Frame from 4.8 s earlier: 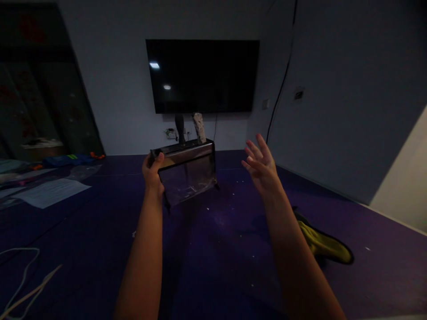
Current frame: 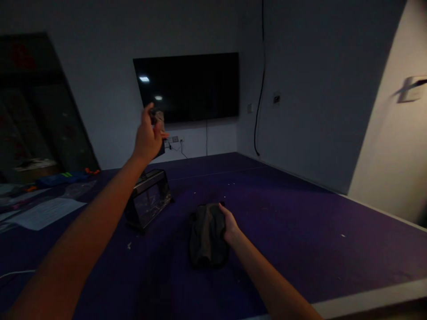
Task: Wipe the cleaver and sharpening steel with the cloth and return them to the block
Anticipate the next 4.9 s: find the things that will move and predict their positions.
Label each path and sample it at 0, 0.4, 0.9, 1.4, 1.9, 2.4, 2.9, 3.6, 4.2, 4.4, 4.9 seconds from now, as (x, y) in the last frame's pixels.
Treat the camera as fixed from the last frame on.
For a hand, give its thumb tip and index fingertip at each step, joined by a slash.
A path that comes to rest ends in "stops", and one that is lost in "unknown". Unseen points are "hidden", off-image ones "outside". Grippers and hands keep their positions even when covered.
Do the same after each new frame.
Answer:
steel cleaver with pale handle: (159, 138) (199, 208) (213, 204) (207, 203) (197, 202) (205, 198) (213, 202) (222, 212) (220, 212) stops
yellow and grey cloth: (207, 235) (215, 220) (221, 226) (213, 224) (208, 237) (210, 238) (218, 232) (233, 225) (231, 225) (230, 225) (226, 225)
left hand: (162, 129)/(158, 116) (213, 251)/(220, 248) (209, 234)/(208, 227) (218, 236)/(216, 238) (211, 230)/(209, 238) (213, 232)/(209, 238) (217, 241)/(212, 243) (224, 253)/(218, 257) stops
right hand: (219, 204)/(210, 209) (214, 203)/(207, 210) (215, 207)/(219, 207) (212, 207)/(213, 206) (204, 216)/(203, 217) (205, 216)/(206, 216) (216, 206)/(219, 208) (233, 200)/(236, 200) (233, 197)/(236, 199) (231, 198)/(234, 200) (231, 197)/(232, 198)

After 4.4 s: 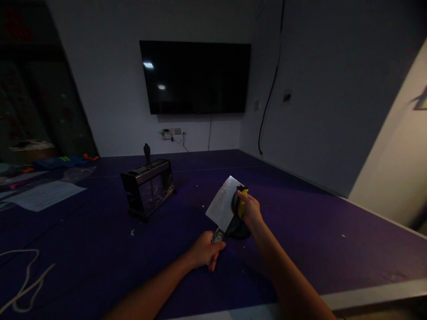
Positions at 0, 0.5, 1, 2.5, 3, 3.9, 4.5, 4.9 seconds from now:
steel cleaver with pale handle: (223, 205) (222, 204) (224, 204) (200, 182) (217, 177) (213, 183) (214, 212) (221, 211)
yellow and grey cloth: (238, 219) (236, 218) (240, 215) (224, 208) (227, 199) (223, 208) (232, 196) (243, 191)
left hand: (227, 244)/(219, 251) (226, 243)/(220, 250) (228, 243)/(221, 249) (214, 222)/(212, 240) (220, 231)/(216, 237) (218, 229)/(215, 243) (220, 237)/(218, 240) (222, 241)/(218, 245)
right hand: (237, 193)/(239, 195) (237, 191)/(238, 194) (245, 189)/(243, 190) (208, 222)/(193, 216) (212, 211)/(203, 198) (205, 216)/(195, 204) (220, 202)/(212, 188) (233, 194)/(230, 180)

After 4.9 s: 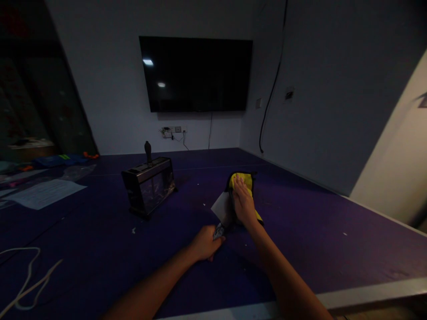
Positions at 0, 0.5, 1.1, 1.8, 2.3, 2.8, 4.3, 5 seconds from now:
steel cleaver with pale handle: (223, 209) (216, 191) (223, 191) (221, 195) (206, 193) (194, 193) (205, 183) (223, 215)
yellow and grey cloth: (245, 189) (240, 202) (237, 217) (233, 216) (227, 199) (226, 210) (225, 209) (239, 190)
left hand: (224, 239)/(220, 242) (213, 217)/(217, 229) (209, 216)/(202, 215) (223, 223)/(219, 232) (211, 215)/(205, 230) (201, 211)/(198, 221) (208, 222)/(201, 229) (217, 239)/(209, 240)
right hand: (235, 192)/(231, 178) (249, 189)/(246, 186) (238, 191)/(230, 197) (232, 193)/(232, 189) (222, 202)/(213, 193) (213, 215)/(198, 208) (212, 218)/(197, 208) (236, 197)/(227, 183)

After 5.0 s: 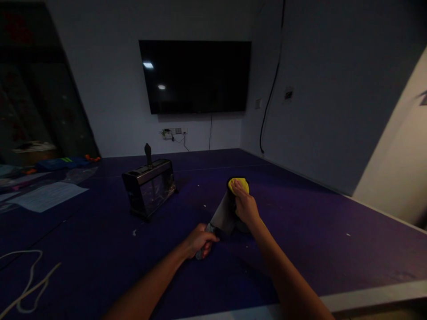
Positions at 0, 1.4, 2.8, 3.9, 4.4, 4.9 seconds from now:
steel cleaver with pale handle: (223, 216) (171, 136) (139, 155) (161, 145) (162, 152) (162, 152)
black-handled sharpening steel: (148, 155) (148, 155) (148, 155) (148, 155) (146, 135) (142, 107)
yellow and grey cloth: (240, 191) (246, 222) stops
left hand: (218, 240)/(210, 242) (168, 162)/(160, 160) (136, 141)/(125, 138) (164, 159)/(164, 165) (157, 151)/(146, 135) (145, 77)/(148, 105)
right hand: (236, 198)/(227, 184) (221, 211)/(210, 203) (220, 212)/(210, 206) (218, 213)/(209, 209) (219, 212)/(210, 207) (220, 211)/(211, 205)

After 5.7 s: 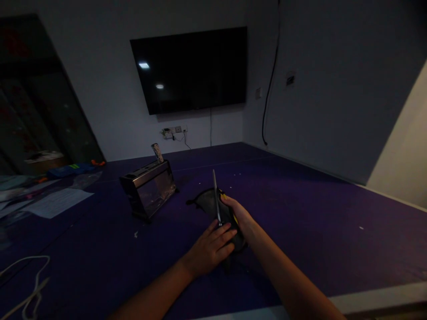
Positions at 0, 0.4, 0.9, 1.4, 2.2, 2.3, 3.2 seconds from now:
black-handled sharpening steel: (218, 206) (222, 204) (222, 191) (225, 188) (235, 184) (236, 184) (230, 225)
yellow and grey cloth: (225, 216) (228, 218) (228, 237) (230, 238) (232, 236) (233, 235) (241, 230)
left hand: (226, 250)/(234, 249) (226, 233)/(221, 228) (218, 226)/(217, 243) (221, 232)/(218, 247) (230, 227)/(227, 238) (230, 226)/(226, 239) (234, 236)/(230, 247)
right hand: (221, 197)/(217, 201) (224, 194)/(225, 193) (219, 192)/(214, 202) (218, 190)/(219, 203) (228, 185)/(227, 196) (229, 183)/(228, 195) (238, 179)/(239, 191)

